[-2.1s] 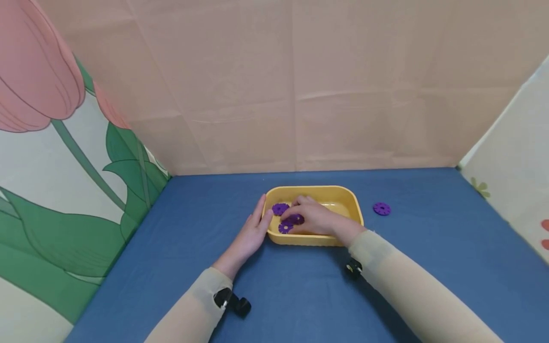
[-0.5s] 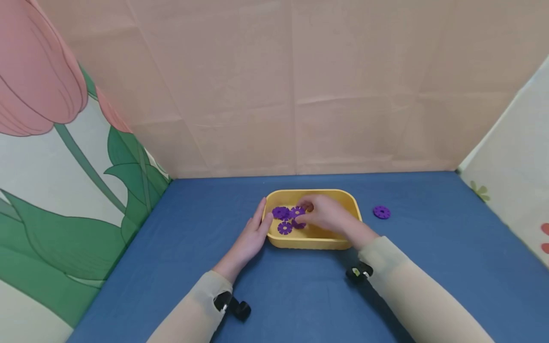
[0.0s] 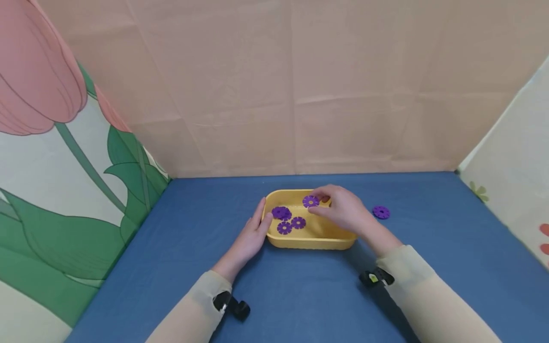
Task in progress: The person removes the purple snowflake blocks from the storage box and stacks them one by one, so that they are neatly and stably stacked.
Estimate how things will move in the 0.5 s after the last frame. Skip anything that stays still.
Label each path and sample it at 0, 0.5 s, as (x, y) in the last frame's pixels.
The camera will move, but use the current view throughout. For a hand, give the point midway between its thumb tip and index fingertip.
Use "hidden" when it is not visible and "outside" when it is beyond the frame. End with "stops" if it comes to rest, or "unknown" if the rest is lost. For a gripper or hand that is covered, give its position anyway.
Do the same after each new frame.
purple snowflake block: (311, 201) (338, 193)
right hand: (320, 203) (346, 197)

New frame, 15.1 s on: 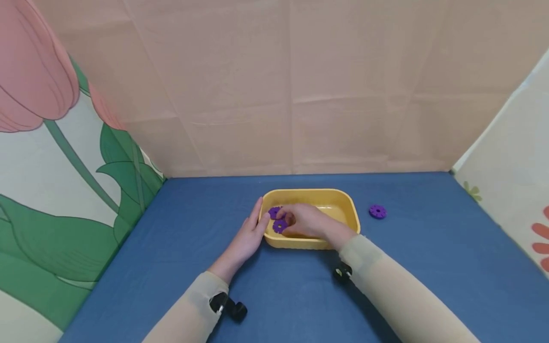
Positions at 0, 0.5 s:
purple snowflake block: (280, 225) (288, 214)
right hand: (289, 226) (296, 217)

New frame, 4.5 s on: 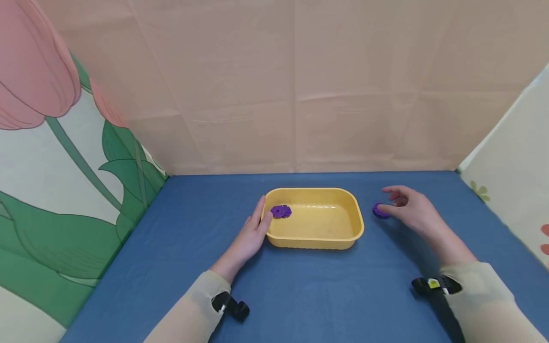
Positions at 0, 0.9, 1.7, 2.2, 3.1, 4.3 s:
right hand: (389, 198) (309, 199) (289, 209) (286, 216) (285, 218) (289, 219)

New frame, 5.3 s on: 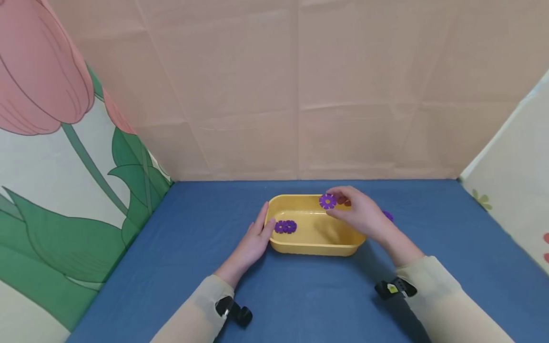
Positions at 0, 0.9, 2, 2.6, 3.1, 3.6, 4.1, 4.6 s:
purple snowflake block: (328, 201) (375, 199) (386, 213) stops
right hand: (337, 203) (382, 199) (396, 214) (395, 216) (395, 217) (395, 214) (381, 196) (339, 198)

